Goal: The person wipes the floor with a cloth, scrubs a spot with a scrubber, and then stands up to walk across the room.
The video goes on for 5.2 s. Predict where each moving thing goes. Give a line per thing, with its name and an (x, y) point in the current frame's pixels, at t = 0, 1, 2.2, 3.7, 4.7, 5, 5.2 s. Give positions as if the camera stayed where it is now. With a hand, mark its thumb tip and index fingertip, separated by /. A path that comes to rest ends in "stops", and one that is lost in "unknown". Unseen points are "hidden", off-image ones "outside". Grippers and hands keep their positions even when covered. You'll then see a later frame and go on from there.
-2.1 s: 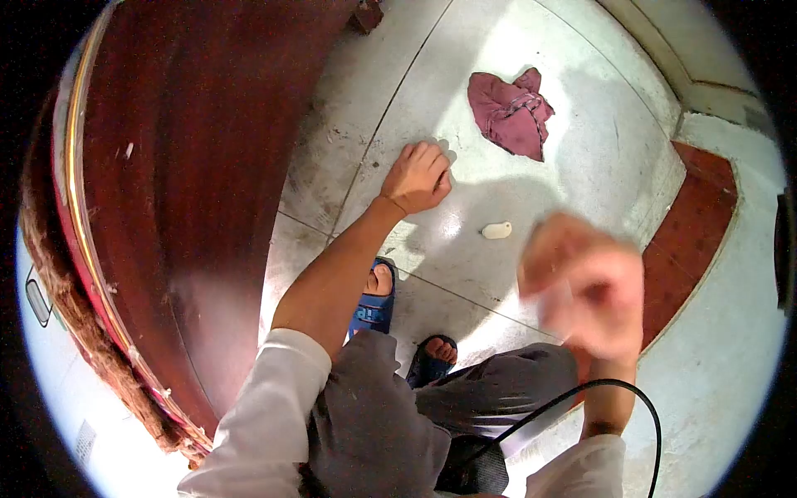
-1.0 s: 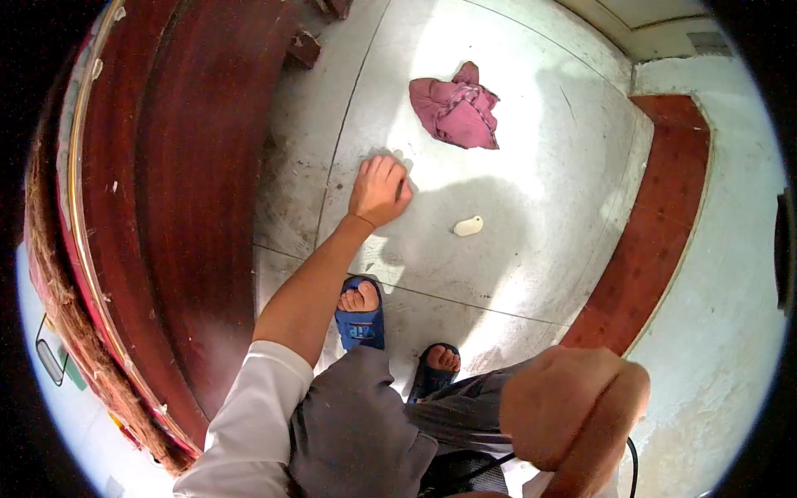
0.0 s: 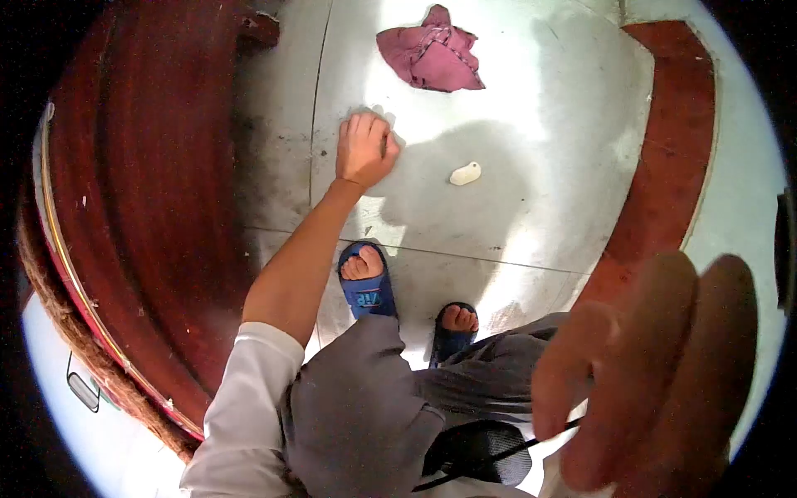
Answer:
maroon cloth: (432, 54) (497, 81) (520, 99) (506, 90) (500, 93) stops
right hand: (686, 464)/(660, 472) (561, 87)/(568, 81) (461, 110)/(456, 87) (443, 106)/(434, 88) (436, 98)/(433, 87) stops

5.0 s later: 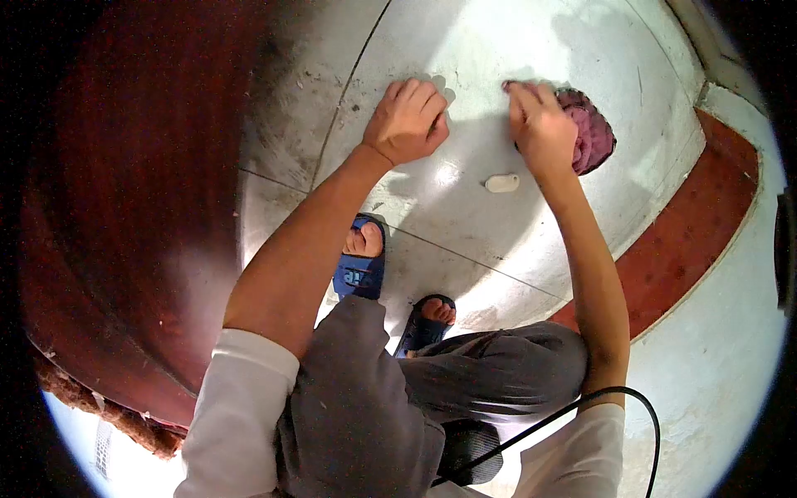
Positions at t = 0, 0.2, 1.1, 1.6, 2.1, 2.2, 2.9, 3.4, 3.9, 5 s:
maroon cloth: (580, 127) (581, 127) (607, 165) stops
small white oval scraper: (502, 183) (502, 183) (502, 183) (526, 150) (527, 104) (528, 103) (525, 102) (522, 103) stops
right hand: (511, 100)/(507, 86) (514, 100)/(508, 87) (545, 184)/(556, 153) (522, 159)/(524, 143) (519, 98)/(526, 91) (517, 95)/(527, 91) (515, 96)/(523, 86) stops

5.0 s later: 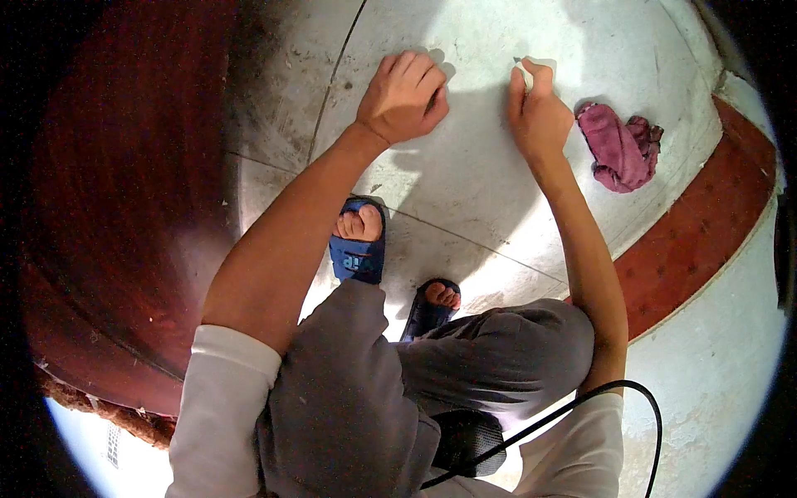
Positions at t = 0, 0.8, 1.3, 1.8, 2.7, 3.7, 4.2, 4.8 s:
maroon cloth: (619, 148) (619, 148) (619, 148) (619, 148) outside (536, 46) (619, 145) (479, 56)
small white oval scraper: (526, 76) (525, 73) (516, 114) (530, 155) stops
left hand: (442, 88)/(438, 78) (441, 86)/(439, 79) (441, 87)/(439, 79) (440, 90)/(439, 79) (437, 91)/(437, 80) (443, 91)/(441, 82) (454, 99)/(447, 82) (546, 120)/(543, 43)
right hand: (515, 70)/(526, 60) (515, 69)/(524, 60) (513, 108)/(523, 103) (627, 149)/(664, 146) outside (535, 70)/(535, 31) (624, 150)/(642, 136) (619, 130)/(621, 117)

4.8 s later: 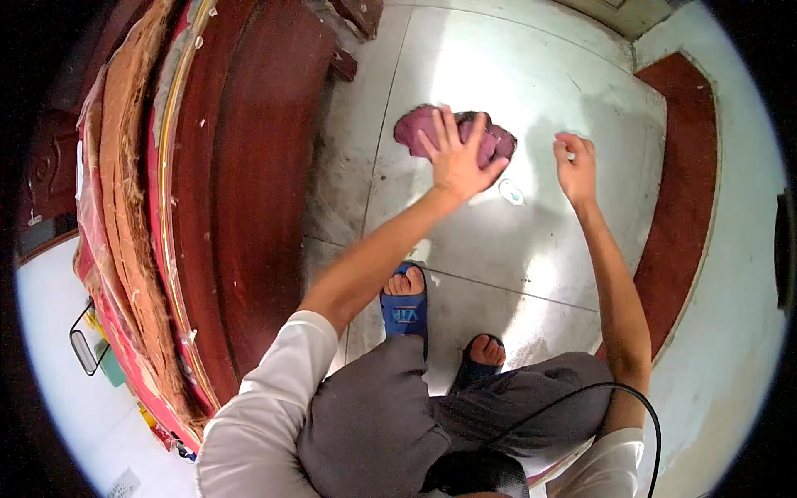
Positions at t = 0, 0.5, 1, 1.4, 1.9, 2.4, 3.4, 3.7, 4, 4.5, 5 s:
maroon cloth: (451, 134) (419, 45) outside (481, 46) outside (595, 42) (617, 93) (613, 124) (565, 44) (559, 76) (550, 133)
left hand: (505, 159)/(481, 111) (452, 37)/(449, 18) outside (512, 71)/(507, 56) outside (615, 60)/(615, 50) (628, 114)/(632, 105) (613, 139)/(624, 132) (571, 43)/(573, 29) (560, 89)/(572, 82) (547, 162)/(565, 149)
right hand: (557, 141)/(558, 134) (575, 152)/(580, 150) (573, 155)/(577, 153) stops

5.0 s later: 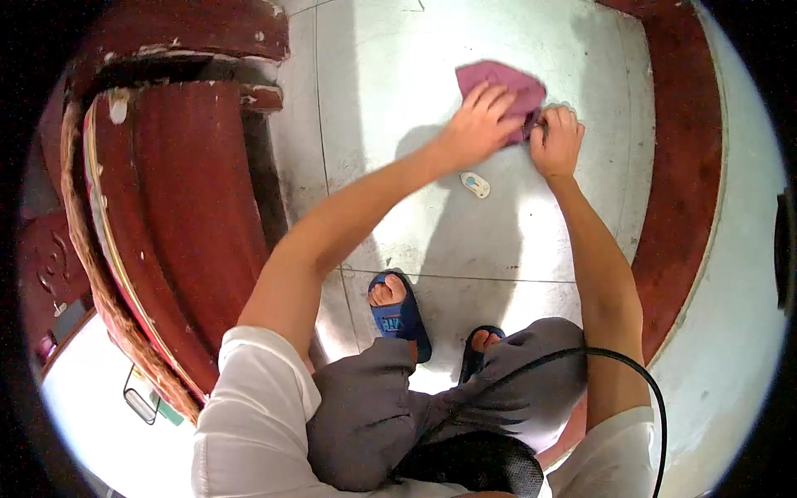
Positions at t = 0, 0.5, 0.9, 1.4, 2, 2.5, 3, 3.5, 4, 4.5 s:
maroon cloth: (503, 100) (361, 91) (415, 147) (413, 141) (417, 137) (416, 140) (416, 139) (420, 138) (433, 134) (559, 19)
small white oval scraper: (476, 184) (476, 184) (476, 184) (506, 169) (525, 58) (519, 53) (527, 52) (545, 137) (569, 191) (561, 196)
left hand: (507, 136)/(524, 116) (390, 92)/(373, 72) (435, 168)/(439, 143) (441, 166)/(434, 144) (442, 174)/(438, 145) (437, 171)/(435, 146) (438, 172)/(436, 146) (439, 171)/(438, 144) (453, 150)/(447, 127) (582, 27)/(576, 6)
right hand: (534, 121)/(541, 114) (540, 213)/(544, 205) (463, 220)/(455, 187) (490, 179)/(504, 164) (507, 47)/(520, 43) (503, 42)/(514, 39) (504, 42)/(513, 39) (539, 136)/(547, 123) (569, 187)/(576, 181) (566, 189)/(570, 184)

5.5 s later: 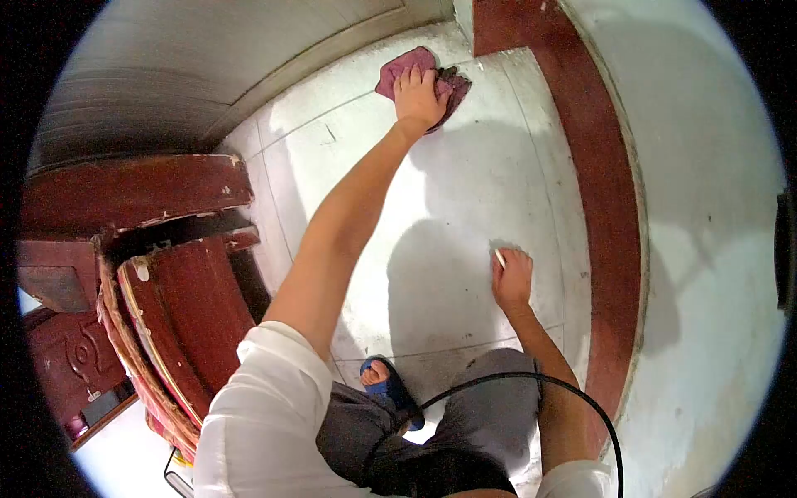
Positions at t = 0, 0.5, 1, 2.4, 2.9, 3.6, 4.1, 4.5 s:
maroon cloth: (422, 85) (428, 232) (348, 253) (355, 197) (345, 195) (377, 89) (374, 58) (427, 62)
small white oval scraper: (501, 259) (501, 253) (499, 262) (477, 239) stops
left hand: (449, 88)/(432, 68) (436, 259)/(445, 241) (305, 237)/(339, 222) (357, 177)/(332, 179) (351, 180)/(322, 178) (298, 178)/(306, 174) (286, 169)/(297, 169) (278, 180)/(289, 181)
right hand: (494, 259)/(497, 248) (495, 256)/(502, 246) (492, 270)/(494, 260) (371, 467)/(371, 439) (345, 235)/(326, 181) (371, 100)/(374, 64) (367, 75)/(365, 52) (408, 53)/(415, 35)

